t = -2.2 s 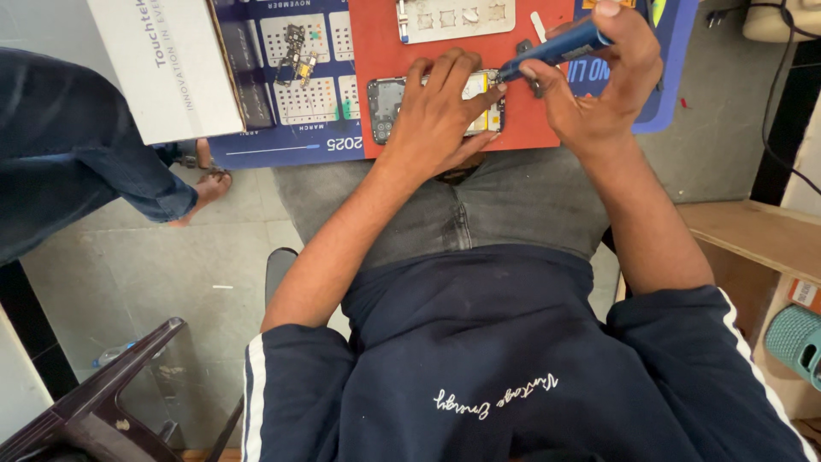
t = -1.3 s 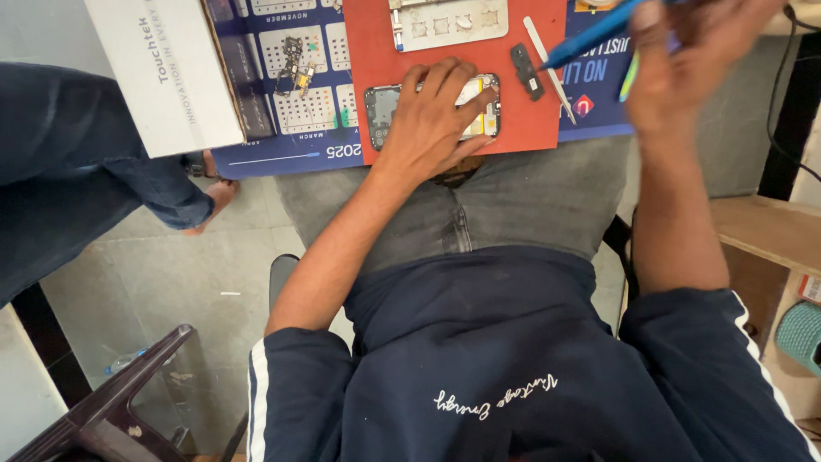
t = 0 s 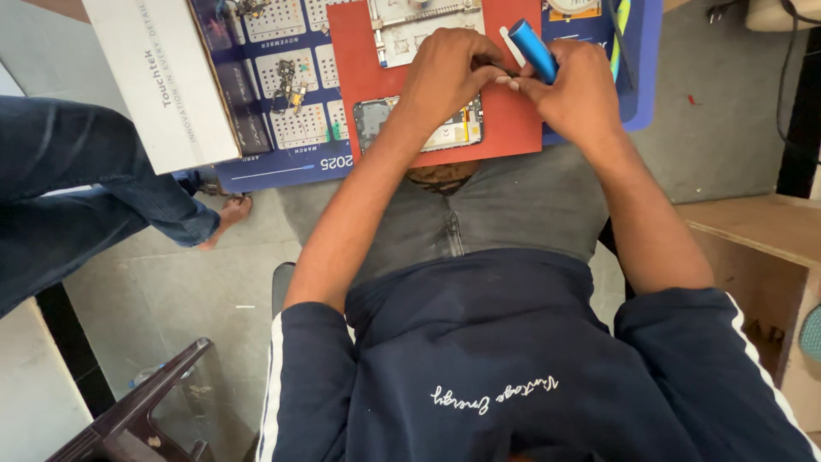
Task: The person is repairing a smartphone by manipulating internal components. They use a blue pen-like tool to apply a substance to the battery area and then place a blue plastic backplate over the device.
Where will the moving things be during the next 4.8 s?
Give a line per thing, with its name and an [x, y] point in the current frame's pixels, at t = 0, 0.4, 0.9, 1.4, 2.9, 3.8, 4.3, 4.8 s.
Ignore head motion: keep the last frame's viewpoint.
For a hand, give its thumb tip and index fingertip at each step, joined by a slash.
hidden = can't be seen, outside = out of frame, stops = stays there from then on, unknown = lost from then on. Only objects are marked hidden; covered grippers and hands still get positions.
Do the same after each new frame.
blue pen-shaped screwdriver: [541, 59] [550, 59] [584, 35] [557, 67] [509, 101] [501, 89] [494, 90] [502, 101]
small black plastic phone cover piece: [498, 68] [498, 67] [527, 41] [505, 65] [483, 126] [479, 124] stops
left hand: [506, 73]/[502, 54] [497, 68]/[500, 54] [474, 45]/[482, 25] [493, 80]/[495, 52] [455, 155]/[458, 116] [457, 151]/[460, 116] [456, 149]/[463, 115] [450, 142]/[476, 119]
right hand: [514, 84]/[532, 76] [525, 77]/[553, 68] [549, 53]/[562, 43] [533, 68]/[539, 48] [483, 113]/[501, 101] [478, 113]/[488, 84] [475, 110]/[481, 78] [486, 111]/[484, 84]

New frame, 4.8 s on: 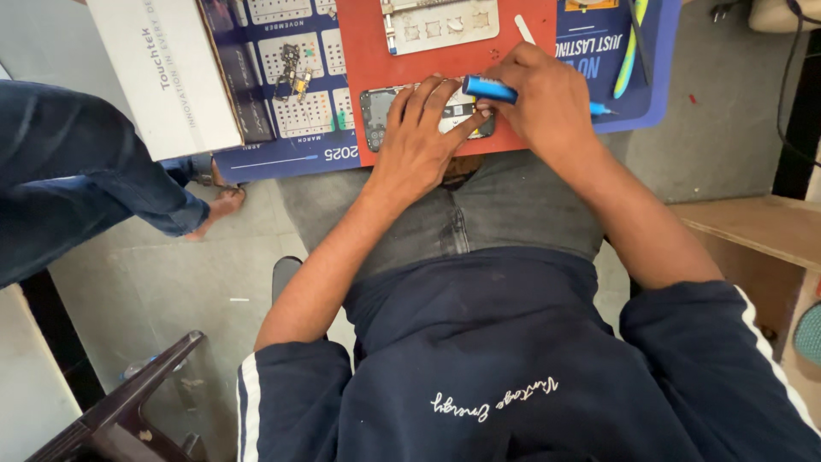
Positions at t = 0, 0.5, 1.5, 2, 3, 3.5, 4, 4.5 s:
blue pen-shaped screwdriver: [509, 94] [531, 120] [506, 106] [540, 142] [626, 91] [633, 73] [596, 97] [589, 101]
small black plastic phone cover piece: [486, 110] [488, 119] [491, 127] [490, 117] [484, 106] stops
left hand: [455, 135]/[482, 111] [459, 163]/[486, 139] [465, 176]/[489, 148] [473, 180]/[485, 152] [487, 90]/[482, 90] [445, 93]/[440, 85] [469, 142]/[460, 134] [471, 143]/[464, 134]
right hand: [492, 103]/[491, 76] [513, 126]/[497, 96] [510, 121]/[506, 103] [535, 149]/[503, 107] [603, 105]/[721, 59] [602, 89]/[747, 50] [574, 109]/[702, 64] [566, 115]/[687, 66]

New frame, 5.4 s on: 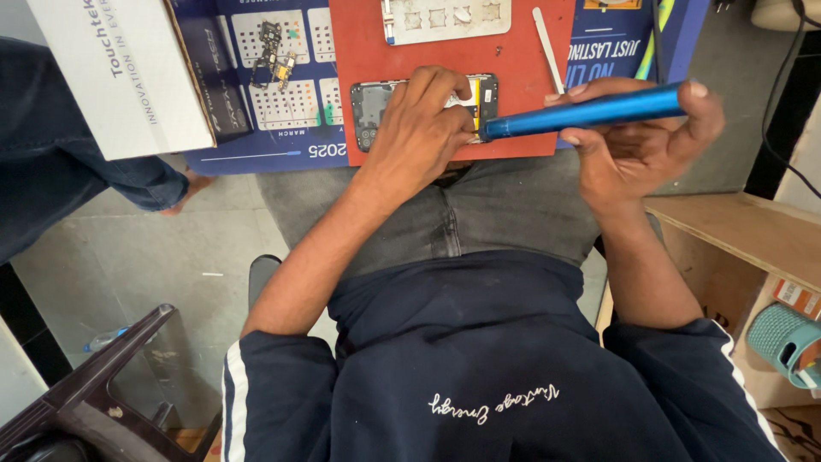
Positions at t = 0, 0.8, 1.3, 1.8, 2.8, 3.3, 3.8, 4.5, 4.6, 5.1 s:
blue pen-shaped screwdriver: [590, 112] [592, 61] [566, 66] [552, 69] [567, 67] [748, 12] [678, 38] [615, 84] stops
left hand: [470, 141]/[464, 133] [461, 116]/[454, 62] [466, 125]/[466, 79] [462, 122]/[464, 78] [454, 93]/[455, 63] [479, 55]/[479, 55] [463, 62]/[452, 63] [469, 116]/[464, 109] [469, 113]/[464, 107] [470, 116]/[470, 112]
right hand: [567, 120]/[688, 84] [564, 73]/[694, 20] [540, 77]/[641, 36] [507, 86]/[591, 45] [541, 75]/[648, 39] [699, 33]/[812, 9] [620, 59]/outside [565, 99]/[747, 36] [568, 100]/[757, 32] [569, 102]/[754, 29]

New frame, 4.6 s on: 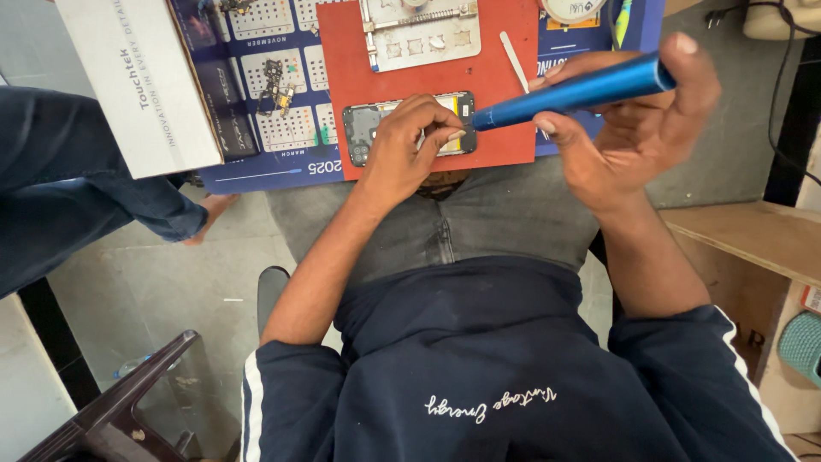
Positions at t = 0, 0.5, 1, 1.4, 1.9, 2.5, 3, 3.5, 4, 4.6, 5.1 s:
blue pen-shaped screwdriver: [573, 94] [574, 94] [576, 92] [534, 100] [517, 101] [507, 117] [514, 155] [515, 153] [510, 156] [564, 96] [563, 79]
left hand: [458, 132]/[453, 127] [460, 135]/[459, 132] [466, 142]/[463, 139] [455, 136]/[451, 117] [441, 116]/[438, 104] [444, 113]/[440, 101] [463, 89]/[458, 81] [465, 82]/[467, 77] [460, 103]/[448, 100] [461, 123]/[448, 121] [458, 129]/[450, 125]
right hand: [536, 112]/[675, 39] [538, 114]/[676, 37] [542, 110]/[672, 34] [515, 119]/[589, 46] [501, 117]/[553, 48] [490, 134]/[530, 79] [489, 166]/[540, 142] [490, 165]/[545, 136] [485, 170]/[533, 145] [543, 108]/[637, 48] [541, 88]/[640, 35]

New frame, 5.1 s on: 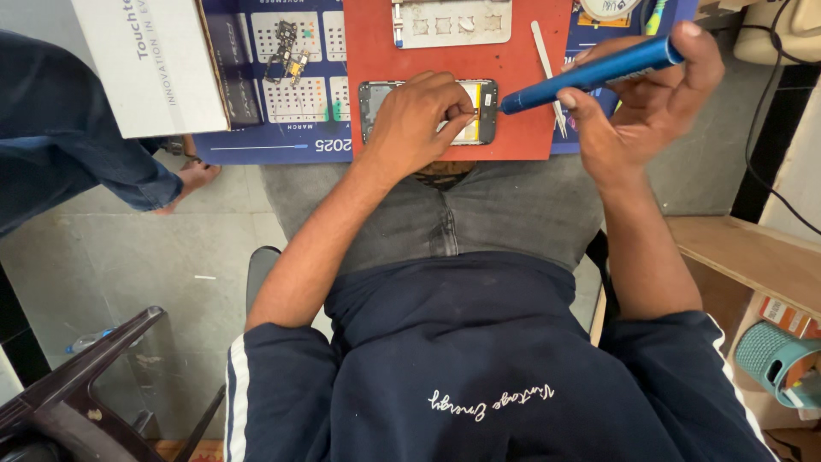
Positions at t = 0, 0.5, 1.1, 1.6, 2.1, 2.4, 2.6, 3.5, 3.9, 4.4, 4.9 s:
blue pen-shaped screwdriver: [590, 76] [562, 82] [579, 79] [571, 83] [566, 103] [561, 106] [551, 123] [601, 100] [587, 95] [592, 93] [596, 95]
left hand: [468, 118]/[460, 113] [468, 117]/[461, 113] [479, 125]/[467, 118] [481, 128]/[471, 121] [475, 119]/[469, 117] [475, 121]/[469, 117] [477, 122]/[470, 118] [476, 121]/[472, 117] [475, 122]/[473, 117] [480, 128]/[475, 122] [482, 129]/[478, 122]
right hand: [563, 84]/[678, 38] [540, 89]/[637, 44] [555, 92]/[668, 41] [544, 94]/[653, 35] [540, 116]/[630, 65] [536, 119]/[621, 73] [527, 134]/[606, 93] [572, 108]/[695, 65] [559, 102]/[667, 57] [565, 102]/[682, 58] [570, 101]/[696, 65]

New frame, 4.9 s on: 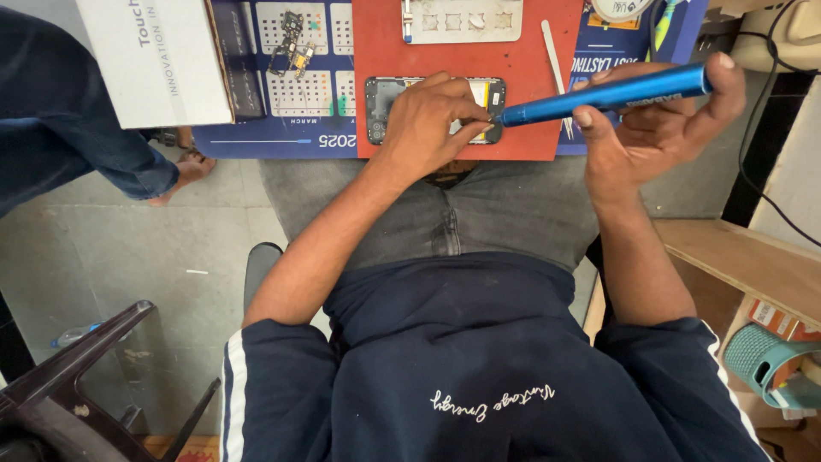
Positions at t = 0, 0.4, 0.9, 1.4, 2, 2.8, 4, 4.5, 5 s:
blue pen-shaped screwdriver: [603, 98] [600, 96] [595, 96] [590, 93] [557, 112] [563, 103] [605, 90] [602, 92] [610, 78]
left hand: [485, 128]/[481, 120] [486, 127]/[480, 120] [485, 128]/[476, 121] [475, 135]/[483, 106] [476, 133]/[484, 106] [482, 131]/[484, 113] [485, 127]/[482, 120] [486, 127]/[479, 122] [484, 134]/[493, 89]
right hand: [576, 103]/[704, 70] [579, 106]/[705, 70] [576, 102]/[697, 64] [567, 101]/[681, 56] [526, 125]/[618, 97] [537, 113]/[636, 77] [583, 101]/[716, 59] [580, 98]/[705, 60] [585, 88]/[717, 50]

